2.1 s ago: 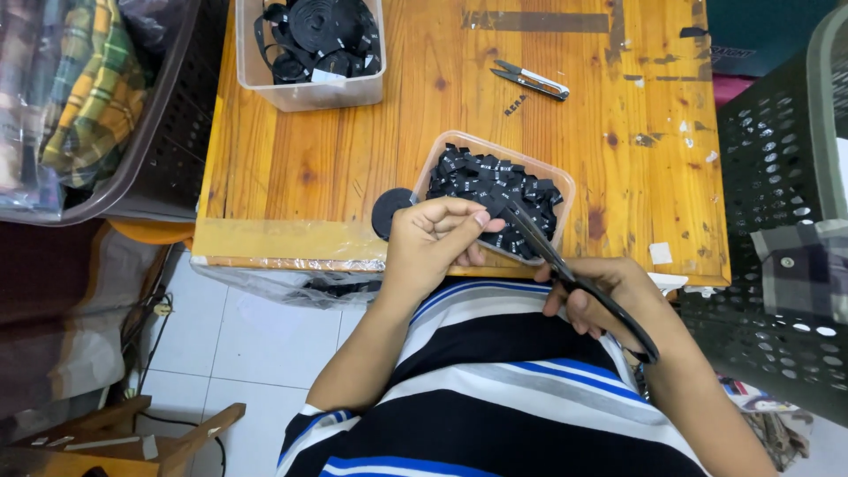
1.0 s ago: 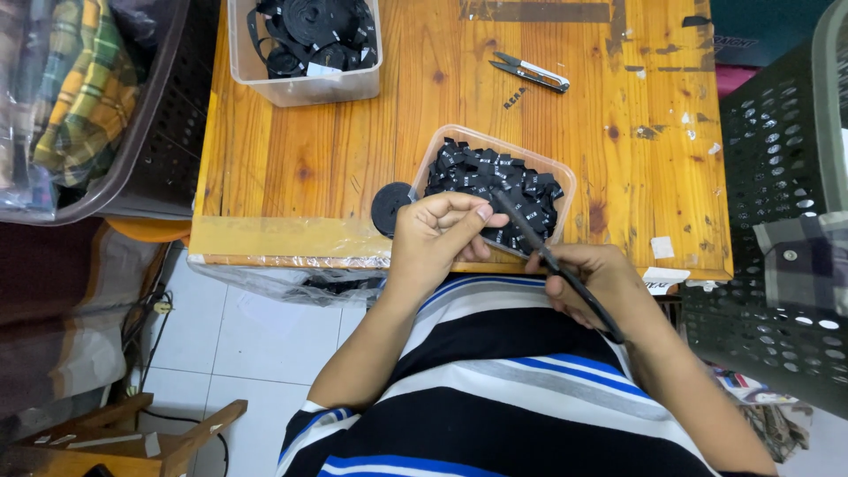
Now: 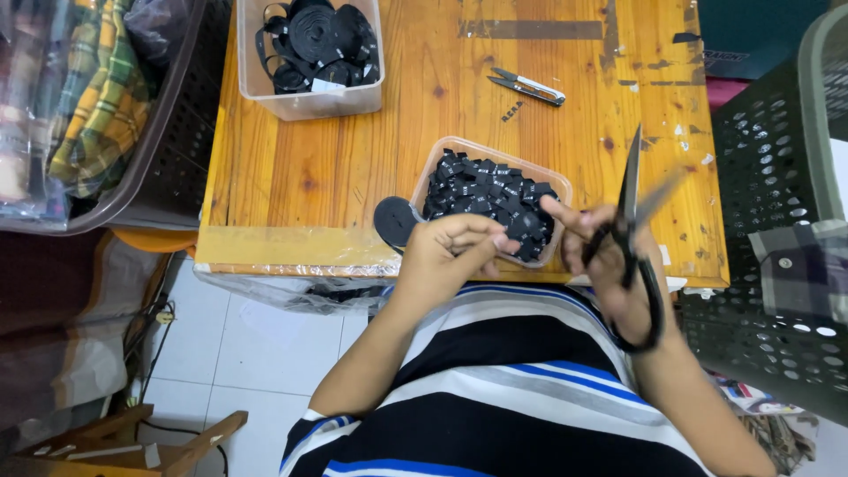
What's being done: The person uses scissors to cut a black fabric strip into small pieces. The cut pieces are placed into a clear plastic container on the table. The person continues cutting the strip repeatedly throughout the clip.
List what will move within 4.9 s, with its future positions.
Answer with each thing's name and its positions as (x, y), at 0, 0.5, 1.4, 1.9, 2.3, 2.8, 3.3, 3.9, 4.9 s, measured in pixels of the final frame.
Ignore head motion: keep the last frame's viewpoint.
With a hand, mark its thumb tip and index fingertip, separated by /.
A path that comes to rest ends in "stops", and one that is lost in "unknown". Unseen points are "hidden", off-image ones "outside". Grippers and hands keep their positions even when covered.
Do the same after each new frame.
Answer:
large black scissors: (625, 236) (567, 278) (555, 274) (568, 263) (566, 226) (624, 211) (581, 278) (553, 262) (551, 263)
black fabric strip: (517, 232) (501, 219) (495, 223) (493, 224) (514, 249) (515, 233) (511, 215) (507, 215) (505, 218)
left hand: (506, 242)/(511, 232) (499, 227)/(503, 217) (504, 229)/(502, 221) (496, 228)/(495, 214) (519, 264)/(513, 221) (505, 236)/(511, 226) (505, 226)/(506, 213) stops
right hand: (589, 258)/(582, 218) (548, 299)/(538, 287) (535, 292)/(528, 271) (542, 284)/(542, 259) (513, 255)/(533, 216) (622, 198)/(590, 193) (579, 298)/(553, 281) (543, 273)/(522, 262) (540, 275)/(528, 265)

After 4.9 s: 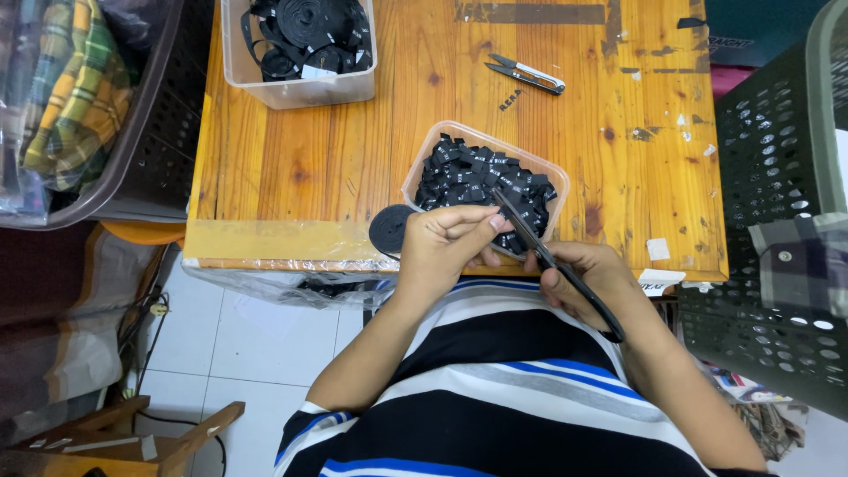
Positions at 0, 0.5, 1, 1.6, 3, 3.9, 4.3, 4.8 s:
large black scissors: (549, 258) (590, 236) (603, 195) (586, 281) (549, 255) (585, 230) (606, 211) (594, 276)
black fabric strip: (502, 212) (496, 217) (522, 230) (500, 210) (502, 215) (518, 236) (528, 238) (508, 215)
left hand: (505, 222)/(508, 208) (500, 225)/(504, 206) (518, 244)/(519, 226) (491, 222)/(492, 218) (505, 223)/(509, 219) (515, 243)/(520, 235) (520, 251)/(525, 241) (496, 226)/(500, 219)
right hand: (537, 270)/(525, 260) (562, 270)/(556, 215) (546, 218)/(571, 186) (576, 301)/(555, 283) (535, 272)/(524, 256) (535, 274)/(551, 206) (549, 231)/(580, 196) (573, 301)/(563, 262)

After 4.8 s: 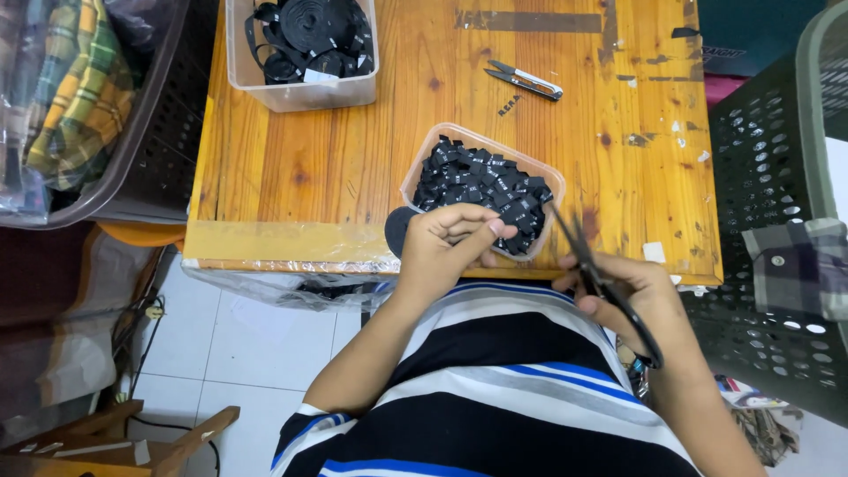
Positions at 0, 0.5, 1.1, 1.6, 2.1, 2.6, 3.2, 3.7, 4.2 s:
large black scissors: (592, 278) (552, 263) (546, 260) (546, 258) (581, 226) (605, 198) (564, 272) (557, 265) (557, 267)
black fabric strip: (509, 217) (509, 220) (507, 222) (506, 221) (521, 237) (523, 233) (507, 215) stops
left hand: (497, 228)/(501, 221) (507, 226)/(511, 221) (504, 225)/(507, 222) (503, 226)/(508, 222) (518, 242)/(519, 235) (514, 241)/(521, 233) (500, 223)/(511, 221) stops
right hand: (572, 302)/(562, 265) (528, 283)/(529, 254) (520, 278)/(518, 246) (523, 279)/(520, 253) (531, 256)/(552, 193) (553, 217)/(582, 176) (553, 297)/(543, 271) (543, 289)/(537, 256) (541, 288)/(540, 251)

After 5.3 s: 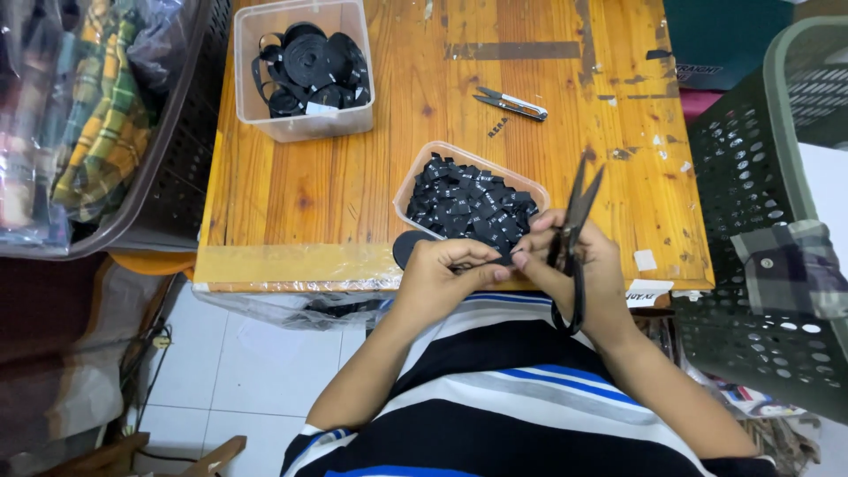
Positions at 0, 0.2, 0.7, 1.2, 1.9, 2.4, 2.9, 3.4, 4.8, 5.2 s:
large black scissors: (571, 236) (606, 223) (672, 225) (729, 254) (632, 250) (590, 248) (586, 234) (575, 254) (628, 304) (593, 350)
roll of black fabric tape: (415, 252) (415, 252) (341, 205) (341, 219) (279, 216) stops
black fabric strip: (504, 260) (513, 245) (489, 236) (515, 237) (465, 246) (503, 285) (500, 268) (479, 241) (504, 241) (515, 236)
shallow clear container of cut pieces: (470, 204) (470, 204) (470, 204) (470, 204) (470, 204) (470, 204) (470, 204) (485, 213) (501, 221) (501, 221)
left hand: (508, 273)/(504, 260) (482, 270)/(480, 253) (407, 244)/(392, 212) (371, 229)/(343, 183) (362, 231)/(328, 177) (504, 298)/(501, 286) (502, 286)/(495, 278) (488, 257)/(486, 248) (500, 247)/(513, 239) (506, 239)/(520, 231)
right hand: (511, 258)/(533, 220) (539, 234)/(568, 204) (598, 231)/(635, 213) (674, 239)/(721, 222) (572, 266)/(590, 242) (530, 275)/(549, 245) (526, 252)/(545, 221) (528, 261)/(535, 246) (587, 322)/(651, 252) (591, 380)/(565, 331)

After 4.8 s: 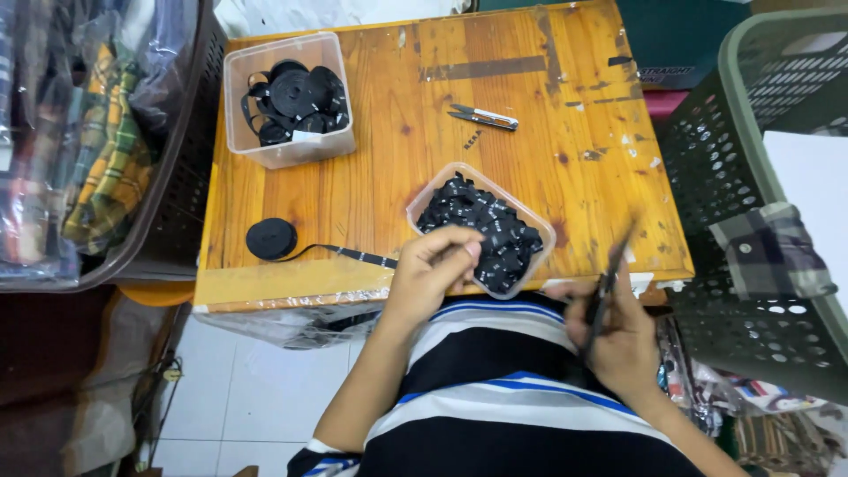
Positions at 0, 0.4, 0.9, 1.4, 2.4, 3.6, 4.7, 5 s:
large black scissors: (603, 294) (570, 341) (553, 329) (542, 310) (541, 304) stops
black fabric strip: (477, 242) (486, 236) (478, 245) (483, 246) (491, 255) (485, 252) stops
left hand: (474, 248)/(486, 240) (477, 240)/(491, 231) (465, 252)/(479, 239) (482, 255)/(480, 237) (495, 259)/(492, 245) (487, 255)/(485, 250) (480, 255)/(482, 250) (479, 256)/(480, 251)
right hand: (567, 316)/(618, 242) (569, 369)/(543, 325) (555, 354)/(531, 304) (554, 334)/(527, 293) (566, 348)/(531, 293) (547, 329)/(520, 291) stops

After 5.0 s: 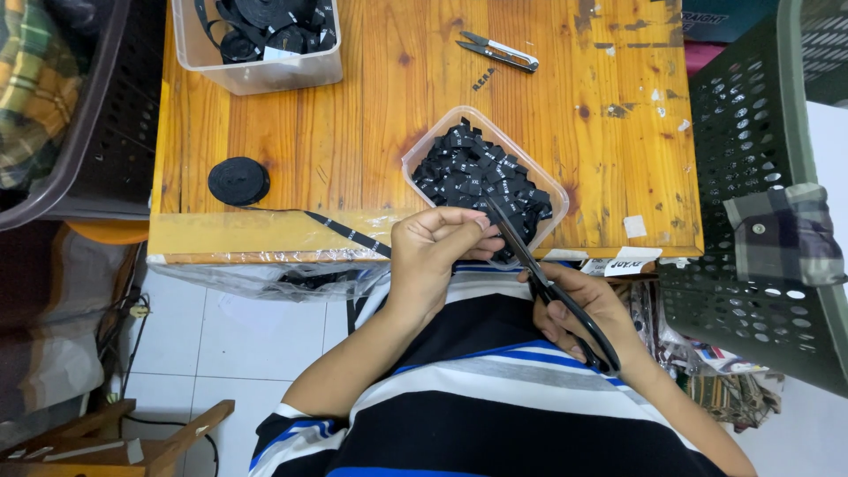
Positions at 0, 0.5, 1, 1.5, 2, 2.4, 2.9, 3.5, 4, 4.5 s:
large black scissors: (543, 280) (541, 279) (539, 278) (554, 277) (579, 295) (591, 242) (644, 224) (564, 304) (560, 298) (557, 296)
black fabric strip: (488, 219) (487, 217) (485, 215) (484, 213) (477, 226) (528, 262) (521, 242) (495, 215) (498, 224) (498, 227)
left hand: (487, 223)/(487, 217) (487, 222)/(487, 216) (485, 219)/(485, 214) (483, 214)/(484, 205) (499, 230)/(490, 209) (527, 274)/(520, 249) (506, 258)/(509, 246) (487, 226)/(493, 221) (491, 232)/(497, 227) (494, 234)/(501, 229)
right hand: (548, 303)/(523, 268) (547, 301)/(523, 269) (547, 301)/(524, 269) (546, 312)/(531, 262) (560, 334)/(552, 274) (535, 262)/(578, 226) (622, 266)/(619, 205) (583, 330)/(526, 304) (579, 323)/(526, 308) (573, 319)/(529, 314)

